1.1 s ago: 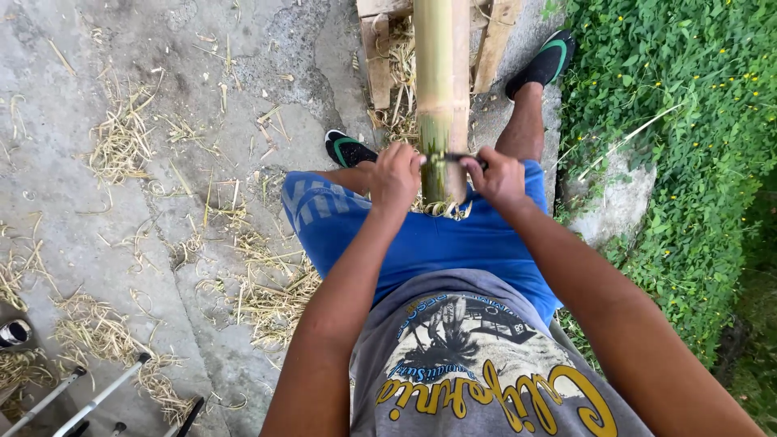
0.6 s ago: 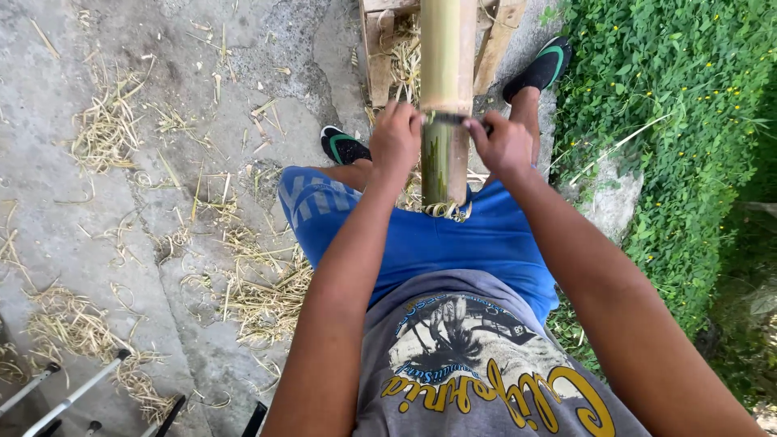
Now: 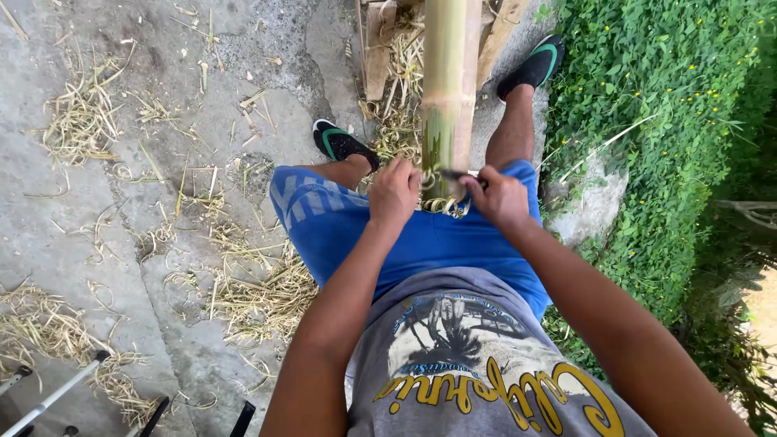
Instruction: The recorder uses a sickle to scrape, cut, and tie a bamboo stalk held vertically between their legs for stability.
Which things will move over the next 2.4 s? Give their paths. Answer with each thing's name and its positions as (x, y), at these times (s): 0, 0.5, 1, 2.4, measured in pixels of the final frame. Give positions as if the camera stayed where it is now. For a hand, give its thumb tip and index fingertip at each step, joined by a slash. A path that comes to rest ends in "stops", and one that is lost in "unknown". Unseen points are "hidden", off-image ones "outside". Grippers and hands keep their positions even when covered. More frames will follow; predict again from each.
dark curved sickle: (453, 175) (450, 89) (449, 156) (451, 113)
left hand: (420, 170)/(410, 174) (418, 90)/(410, 91) (419, 156)/(408, 161) (425, 113)/(416, 117)
right hand: (463, 179)/(482, 183) (463, 97)/(487, 103) (459, 160)/(483, 169) (466, 121)/(487, 131)

